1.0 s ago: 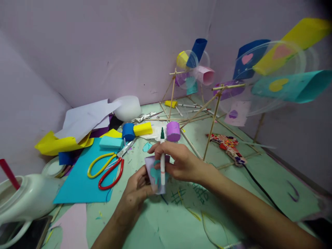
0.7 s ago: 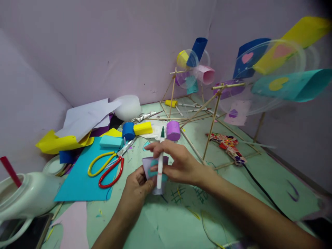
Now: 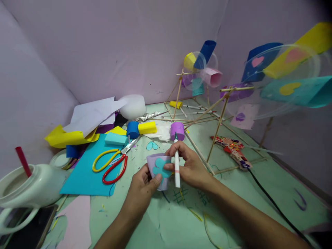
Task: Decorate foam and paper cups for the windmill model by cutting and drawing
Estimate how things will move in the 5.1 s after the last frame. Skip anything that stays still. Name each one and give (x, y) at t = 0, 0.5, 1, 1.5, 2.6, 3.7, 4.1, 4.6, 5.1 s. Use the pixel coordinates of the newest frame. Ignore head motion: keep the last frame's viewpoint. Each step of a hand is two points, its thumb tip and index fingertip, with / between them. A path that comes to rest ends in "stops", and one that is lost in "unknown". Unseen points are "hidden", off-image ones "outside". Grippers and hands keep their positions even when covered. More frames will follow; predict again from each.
white marker with green tip: (177, 162) (178, 163) (178, 165) (176, 170) (171, 168) (176, 165) (176, 165) (177, 166) (174, 170)
left hand: (165, 173)/(163, 163) (167, 178)/(164, 166) (166, 172)/(165, 166) (168, 176)/(165, 171) (164, 169)/(162, 170) (164, 168)/(163, 165) (166, 167)/(164, 167) (169, 173)/(167, 174) (166, 169)/(163, 172)
right hand: (165, 166)/(171, 157) (163, 166)/(172, 158) (162, 168)/(172, 159) (162, 171)/(170, 162) (161, 175)/(169, 160) (164, 168)/(174, 159) (166, 170)/(174, 159) (166, 167)/(175, 158) (163, 172)/(171, 161)

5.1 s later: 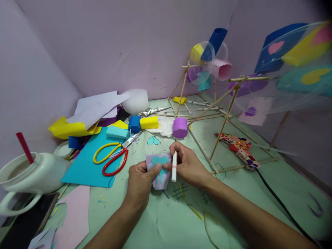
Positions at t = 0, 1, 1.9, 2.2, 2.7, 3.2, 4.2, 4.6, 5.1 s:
white marker with green tip: (174, 165) (192, 153) (189, 153) (189, 153) (190, 151) (191, 151) (190, 154) (190, 154) (186, 158)
right hand: (163, 167)/(172, 156) (172, 151)/(174, 161) (171, 152)/(172, 161) (171, 152)/(172, 160) (173, 149)/(174, 158) (174, 148)/(175, 158) (172, 151)/(173, 159) (172, 153)/(173, 162) (169, 156)/(170, 165)

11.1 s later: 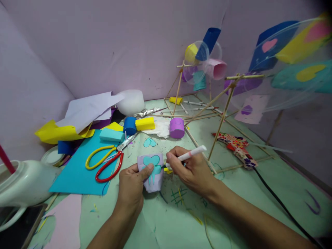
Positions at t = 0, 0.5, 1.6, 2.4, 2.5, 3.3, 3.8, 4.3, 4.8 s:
white marker with green tip: (184, 157) (183, 159) (180, 163) (179, 166) (178, 166) (176, 172) (181, 171) (178, 176) (177, 178)
left hand: (158, 163)/(154, 162) (158, 163)/(155, 161) (158, 164)/(156, 162) (158, 164)/(156, 162) (158, 164)/(156, 163) (157, 165)/(155, 167) (156, 164)/(156, 167) stops
right hand: (168, 155)/(170, 167) (166, 157)/(169, 169) (163, 163)/(165, 174) (161, 166)/(163, 176) (161, 166)/(163, 177) (158, 174)/(164, 187) (160, 171)/(161, 180) (158, 172)/(158, 182) (158, 174)/(158, 184)

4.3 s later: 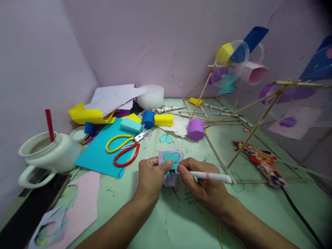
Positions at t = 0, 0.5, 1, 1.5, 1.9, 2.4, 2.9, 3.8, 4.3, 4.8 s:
white marker with green tip: (201, 175) (200, 176) (200, 178) (204, 178) (202, 178) (200, 180) (202, 181) (200, 187) (199, 185) (198, 184)
right hand: (179, 167)/(178, 176) (179, 168)/(178, 178) (179, 171)/(179, 182) (181, 172)/(181, 184) (180, 169)/(178, 179) (178, 171)/(178, 182) (180, 174)/(180, 186) (177, 175)/(175, 182) (177, 175)/(175, 184) (177, 178)/(178, 190)

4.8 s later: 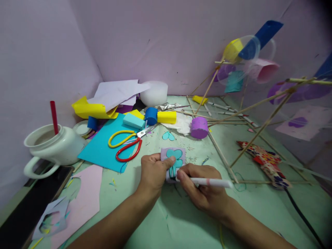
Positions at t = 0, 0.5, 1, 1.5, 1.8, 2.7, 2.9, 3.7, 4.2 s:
lavender paper cup with teal flower: (173, 165) (176, 168) (182, 160) (179, 161) stops
white marker with green tip: (201, 181) (206, 156) (219, 157) (220, 159) (236, 157) (209, 167) (209, 167) (209, 163) (211, 168)
left hand: (180, 157)/(176, 162) (185, 159)/(180, 162) (191, 165)/(185, 162) (185, 163)/(181, 164) (187, 164)/(184, 164) (195, 163)/(186, 167) (196, 162)/(185, 167) (191, 164)/(182, 169) (192, 163)/(183, 169)
right hand: (180, 174)/(180, 186) (184, 155)/(185, 148) (190, 152)/(197, 149) (200, 146)/(200, 142) (204, 154)/(197, 152) (184, 163)/(180, 163) (184, 163)/(180, 165) (186, 161)/(183, 167) (185, 164)/(181, 168)

